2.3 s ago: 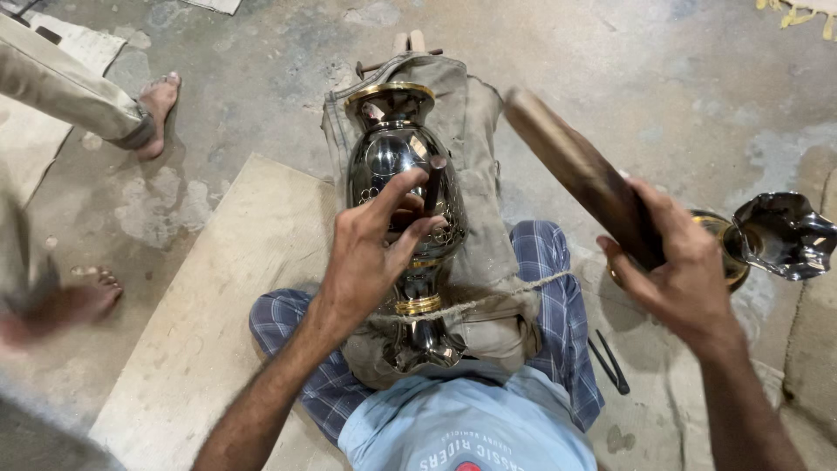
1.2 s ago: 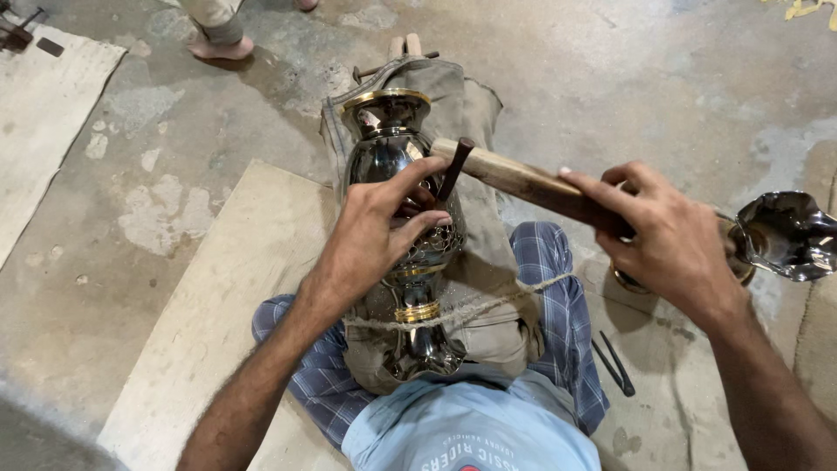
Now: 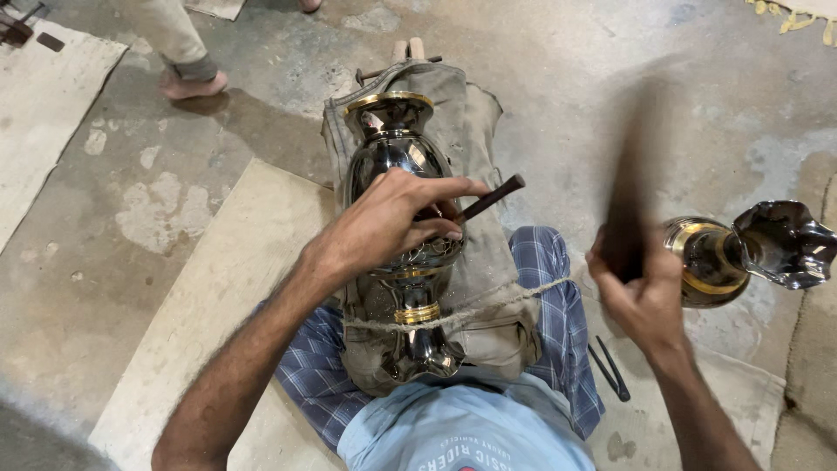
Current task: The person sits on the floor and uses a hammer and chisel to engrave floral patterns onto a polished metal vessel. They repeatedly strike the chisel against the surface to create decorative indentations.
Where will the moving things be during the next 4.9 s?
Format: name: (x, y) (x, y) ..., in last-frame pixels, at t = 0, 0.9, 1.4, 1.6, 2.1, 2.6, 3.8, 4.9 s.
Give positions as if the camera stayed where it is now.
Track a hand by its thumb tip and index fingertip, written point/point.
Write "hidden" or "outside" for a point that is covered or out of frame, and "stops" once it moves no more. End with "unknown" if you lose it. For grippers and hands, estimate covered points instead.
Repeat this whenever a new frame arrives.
dark metal chisel: (489, 200) (502, 219) (496, 202) (479, 182) (426, 167) (418, 175) (430, 155) (467, 163)
wooden mallet stick: (634, 177) (646, 226) (627, 195) (646, 169) (553, 160) (534, 124) (538, 67) (553, 144)
left hand: (456, 234)/(488, 191) (456, 233)/(503, 209) (456, 232)/(484, 196) (455, 215)/(478, 175) (436, 206)/(421, 152) (429, 210)/(414, 164) (439, 201)/(425, 150) (452, 212)/(459, 159)
right hand: (595, 254)/(618, 207) (581, 278)/(603, 250) (585, 260)/(609, 220) (599, 242)/(622, 188) (598, 216)/(584, 158) (637, 146)/(599, 94) (611, 127)/(574, 72) (613, 199)/(605, 143)

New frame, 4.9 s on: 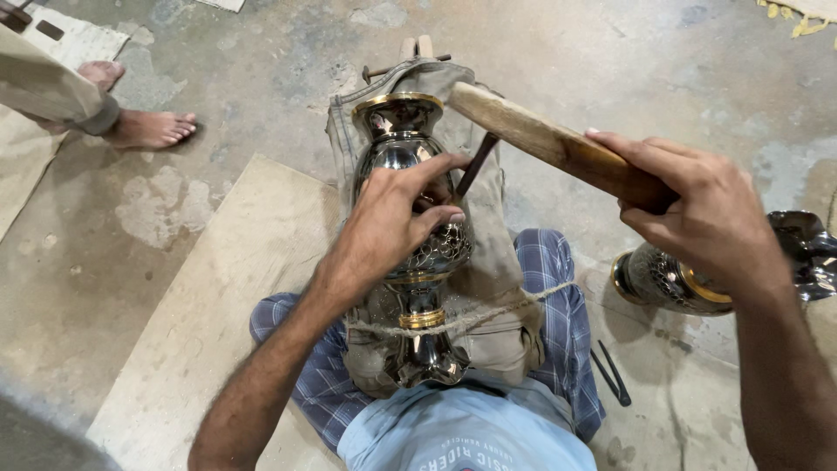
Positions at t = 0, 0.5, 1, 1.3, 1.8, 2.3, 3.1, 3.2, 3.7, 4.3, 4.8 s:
dark metal chisel: (475, 166) (488, 180) (508, 194) (513, 208) (515, 212) (498, 180) (470, 155) (468, 154) (366, 273) (352, 283) (346, 251)
wooden mallet stick: (562, 148) (581, 178) (556, 250) (653, 217) (605, 235) (583, 183) (598, 110) (613, 131) (491, 314) (413, 380) (606, 299)
left hand: (459, 216)/(468, 161) (462, 220)/(487, 169) (469, 227)/(504, 184) (471, 232)/(513, 199) (458, 215)/(505, 202) (467, 209)/(494, 166) (453, 201)/(457, 148) (454, 199)/(456, 147) (394, 297)/(372, 264) (385, 293)/(355, 271) (372, 264)/(346, 239)
right hand: (621, 205)/(615, 148) (610, 246)/(619, 182) (574, 296)/(578, 234) (591, 273)/(623, 231) (583, 271)/(606, 243) (599, 243)/(616, 186) (622, 187)/(624, 119) (616, 191)/(623, 118) (501, 380)/(489, 324) (474, 371)/(459, 343) (509, 317)/(521, 309)

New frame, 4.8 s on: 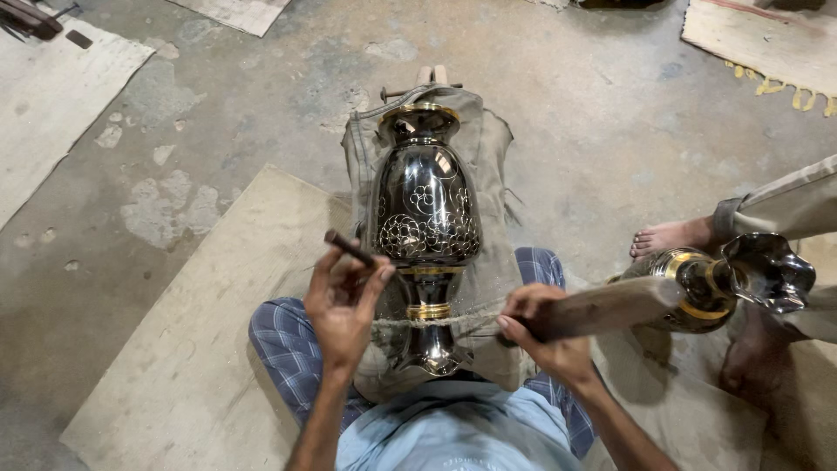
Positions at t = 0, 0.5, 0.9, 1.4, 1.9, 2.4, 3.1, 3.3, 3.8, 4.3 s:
dark metal chisel: (356, 253) (416, 195) (419, 187) (420, 193) (432, 195) (448, 203) (453, 214) (446, 214) (435, 211) (422, 217)
wooden mallet stick: (599, 310) (544, 185) (522, 200) (519, 143) (518, 152) (536, 141) (552, 151) (525, 174) (526, 158) (499, 166)
left hand: (379, 267)/(357, 241) (428, 225)/(411, 180) (430, 222)/(414, 176) (428, 227)/(416, 185) (432, 227)/(430, 188) (434, 231)/(443, 196) (436, 243)/(449, 204) (436, 243)/(441, 202) (431, 242)/(429, 200) (423, 239)/(415, 206)
right hand: (507, 326)/(519, 320) (557, 275)/(566, 231) (583, 244)/(564, 188) (622, 178)/(591, 112) (613, 187)/(589, 126) (605, 200)/(600, 126) (605, 207)/(620, 143) (610, 194)/(599, 144) (604, 184)/(596, 127) (594, 182)/(573, 133)

